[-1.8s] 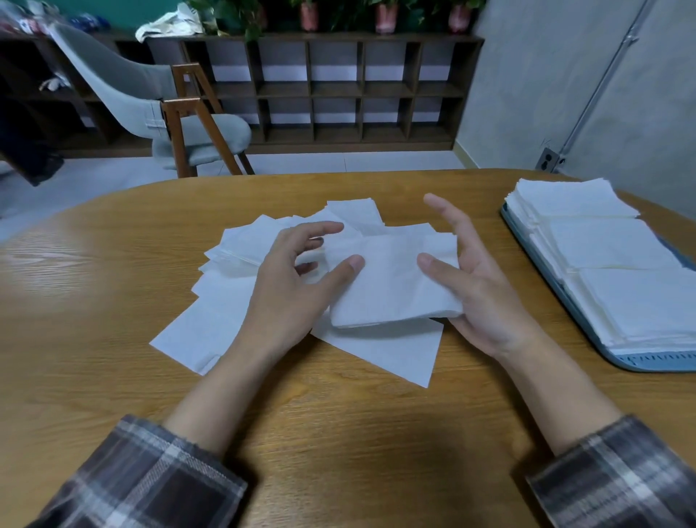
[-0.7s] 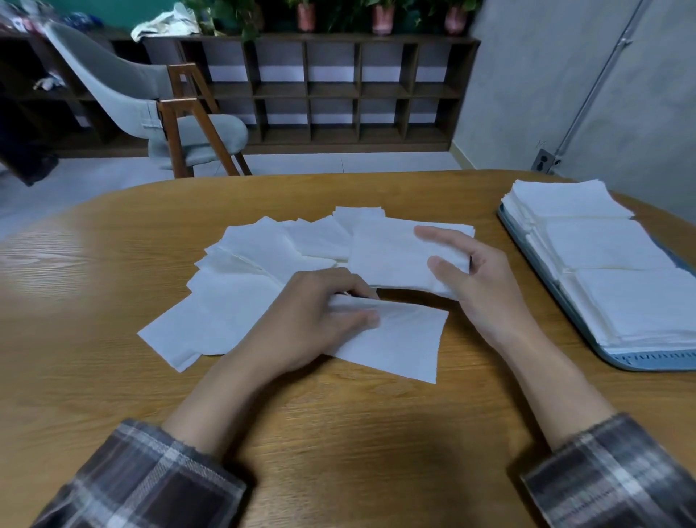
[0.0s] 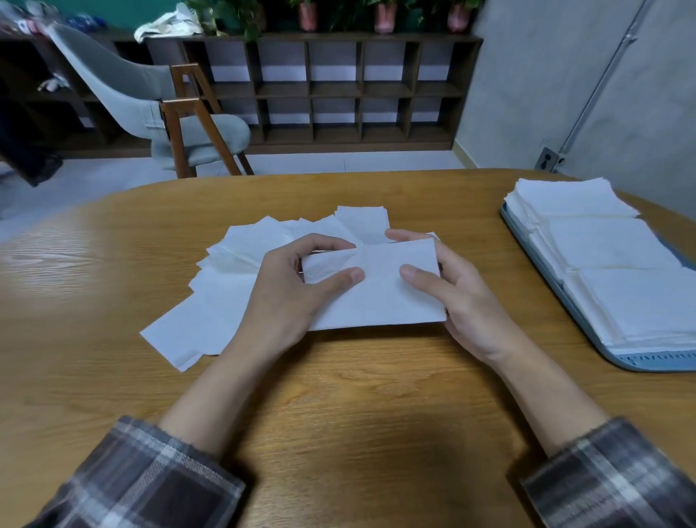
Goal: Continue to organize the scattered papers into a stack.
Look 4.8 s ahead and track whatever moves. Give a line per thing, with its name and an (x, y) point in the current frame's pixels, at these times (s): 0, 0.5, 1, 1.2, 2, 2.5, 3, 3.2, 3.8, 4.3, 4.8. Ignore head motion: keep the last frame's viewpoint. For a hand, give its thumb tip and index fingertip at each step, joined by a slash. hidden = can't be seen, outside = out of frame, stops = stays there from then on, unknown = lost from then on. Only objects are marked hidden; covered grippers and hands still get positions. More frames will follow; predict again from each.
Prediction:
stack of white paper napkins: (376, 283) (384, 277) (428, 247) (432, 245) (432, 246) (432, 255) (403, 269) (387, 277) (388, 274) (428, 248) (416, 259)
white paper napkin: hidden hidden (327, 244) (325, 245) (342, 267) (376, 270) (373, 280) (376, 282) hidden hidden hidden
left hand: (358, 270)/(350, 251) (355, 254)/(342, 226) (349, 299)/(346, 254) (353, 299)/(349, 262) (342, 281)/(348, 257) (356, 254)/(355, 248) (359, 264)/(338, 229) (360, 275)/(367, 250) (371, 265)/(347, 216) (378, 328)/(369, 271) (355, 303)/(360, 304)
right hand: (405, 269)/(391, 236) (409, 271)/(424, 201) (450, 256)/(435, 225) (451, 254)/(439, 223) (450, 256)/(435, 224) (432, 238)/(411, 236) (401, 269)/(394, 253) (400, 269)/(398, 233) (407, 269)/(421, 203) (444, 256)/(432, 229) (435, 263)/(417, 240)

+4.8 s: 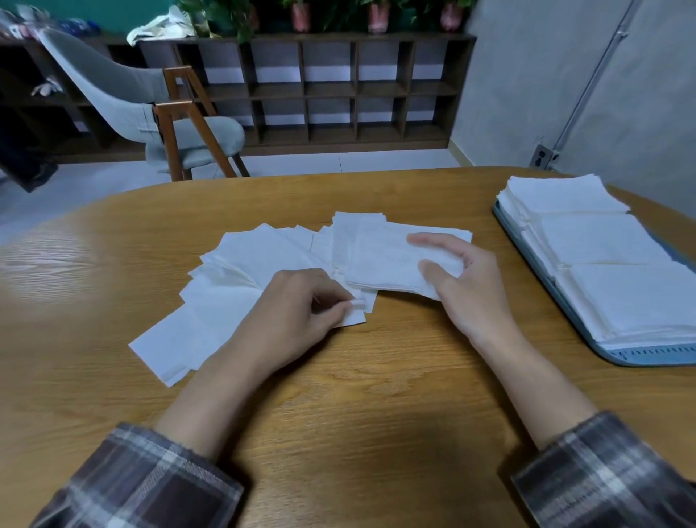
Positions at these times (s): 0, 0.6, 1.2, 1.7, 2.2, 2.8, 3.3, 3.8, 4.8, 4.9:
stack of white paper napkins: (408, 258) (411, 255) (416, 272) (419, 269) (375, 282) (383, 272) (408, 255) (407, 257) (404, 278) (384, 279)
white paper napkin: (343, 305) (354, 288) (353, 287) (361, 263) (374, 276) hidden hidden hidden hidden hidden
white paper napkin: hidden hidden hidden hidden hidden hidden (341, 303) (346, 309) (361, 270) (367, 276)
left hand: (348, 303)/(353, 304) (356, 283)/(362, 285) (335, 248)/(335, 246) (347, 269)/(329, 231) (349, 270)/(335, 229) (360, 261)/(339, 218) (365, 310)/(358, 261) (354, 311)/(352, 312) (346, 264)/(325, 224) (351, 270)/(329, 227)
right hand: (427, 262)/(408, 239) (428, 262)/(409, 237) (400, 263)/(399, 269) (416, 244)/(415, 247) (397, 269)/(394, 222) (406, 261)/(429, 192) (423, 260)/(412, 236) (422, 263)/(410, 237) (404, 260)/(400, 246) (399, 266)/(396, 242)

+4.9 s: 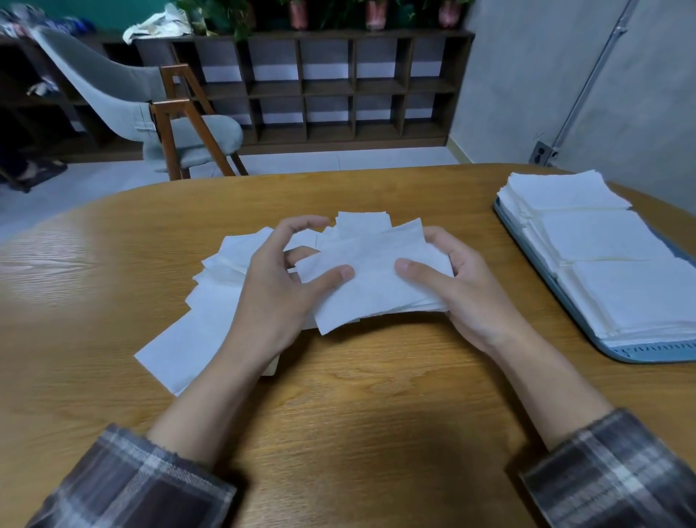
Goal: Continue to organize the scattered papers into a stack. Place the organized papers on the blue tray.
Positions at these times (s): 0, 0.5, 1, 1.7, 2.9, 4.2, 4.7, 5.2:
stack of white paper napkins: (385, 277) (388, 265) (380, 276) (383, 283) (663, 257) (653, 278) stops
small stack of white paper napkins: hidden hidden hidden (438, 257) (438, 257) (438, 257) (438, 257) (423, 265)
left hand: (351, 268)/(330, 225) (345, 244)/(319, 215) (344, 268)/(361, 247) (379, 302)/(362, 257) (630, 268)/(623, 235) (659, 295)/(604, 237) (666, 289)/(603, 233) (506, 281)/(493, 246)
right hand: (400, 264)/(396, 239) (410, 254)/(420, 199) (389, 282)/(384, 236) (388, 293)/(390, 253) (664, 266)/(681, 227) (645, 264)/(628, 227) (641, 260)/(628, 223) (530, 265)/(514, 225)

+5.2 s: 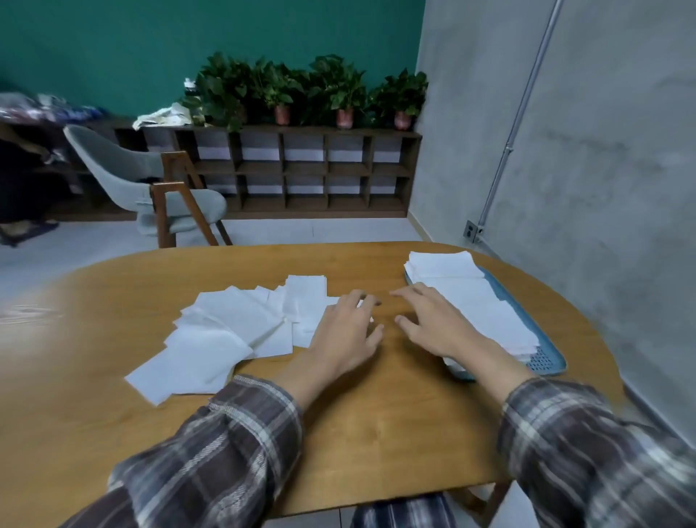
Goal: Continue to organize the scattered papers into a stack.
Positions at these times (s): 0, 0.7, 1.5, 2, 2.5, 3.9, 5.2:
small stack of white paper napkins: (336, 315) (324, 322) (302, 322) (339, 306) (337, 303) (319, 299) (308, 307)
left hand: (380, 325)/(377, 302) (283, 345)/(283, 314) (275, 315)/(271, 323) (304, 334)/(298, 313) (305, 357)/(296, 343) (291, 318)/(286, 311) (290, 323)/(290, 323)
right hand: (397, 315)/(391, 289) (313, 338)/(316, 327) (311, 321)/(323, 294) (345, 308)/(337, 302) (345, 305)/(337, 296) (321, 310)/(319, 309) (312, 318)/(309, 319)

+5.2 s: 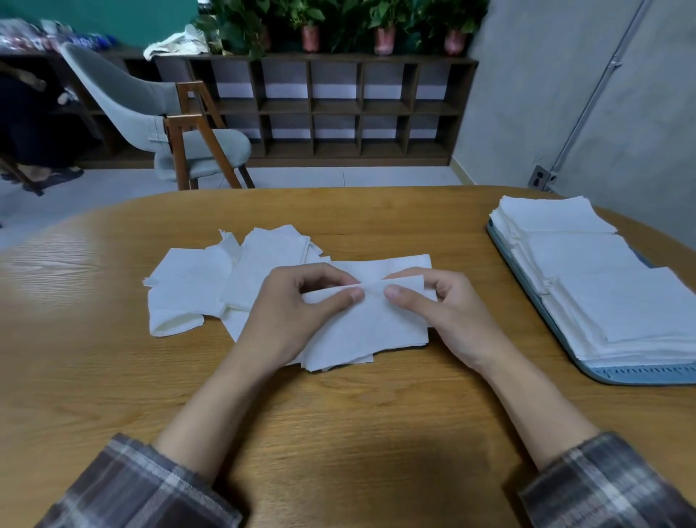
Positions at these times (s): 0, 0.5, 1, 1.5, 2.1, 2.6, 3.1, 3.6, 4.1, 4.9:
small stack of white paper napkins: (383, 270) (368, 307) (371, 310) (418, 264) (406, 271) (402, 274) (400, 278) (387, 283) (367, 306) (412, 271)
left hand: (357, 291)/(357, 291) (359, 282)/(354, 291) (360, 284)/(350, 289) (382, 343)/(372, 284) (369, 329)/(370, 337) (372, 340)/(371, 340) (383, 334)/(379, 338) (366, 293)/(366, 285) (363, 285)/(353, 260) (386, 351)/(375, 290)
right hand: (392, 286)/(382, 287) (387, 288)/(378, 285) (387, 278)/(393, 254) (437, 273)/(420, 258) (428, 280)/(411, 258) (426, 283)/(405, 261) (424, 286)/(401, 262) (390, 282)/(387, 288) (382, 290)/(393, 232) (429, 276)/(414, 261)

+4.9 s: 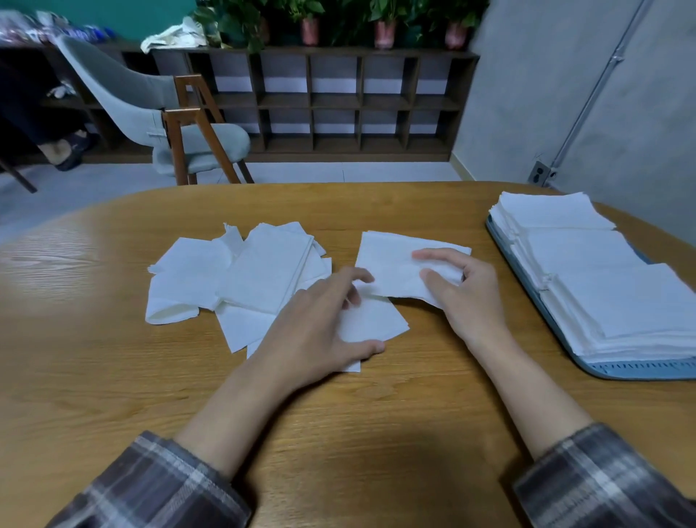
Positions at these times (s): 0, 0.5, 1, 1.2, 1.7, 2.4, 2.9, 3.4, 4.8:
small stack of white paper napkins: (411, 267) (401, 264) (379, 292) (364, 303) (372, 293) (403, 270) (399, 258) (391, 273) (386, 278)
white paper napkin: (368, 318) (368, 307) (358, 294) (364, 303) hidden hidden hidden hidden hidden
white paper napkin: hidden hidden hidden hidden hidden (351, 322) (351, 303) (366, 289) (386, 278)
left hand: (384, 346)/(374, 286) (371, 310)/(367, 316) (354, 281)/(344, 252) (358, 284)/(347, 254) (350, 274)/(346, 258) (374, 332)/(368, 327) (361, 292)/(362, 298) (370, 303)/(361, 278) (369, 304)/(346, 245)
right hand: (428, 272)/(413, 257) (422, 269)/(406, 254) (393, 278)/(384, 269) (381, 288)/(377, 255) (390, 282)/(395, 240) (418, 272)/(406, 257) (419, 277)/(400, 248) (390, 280)/(393, 280) (402, 280)/(393, 262)

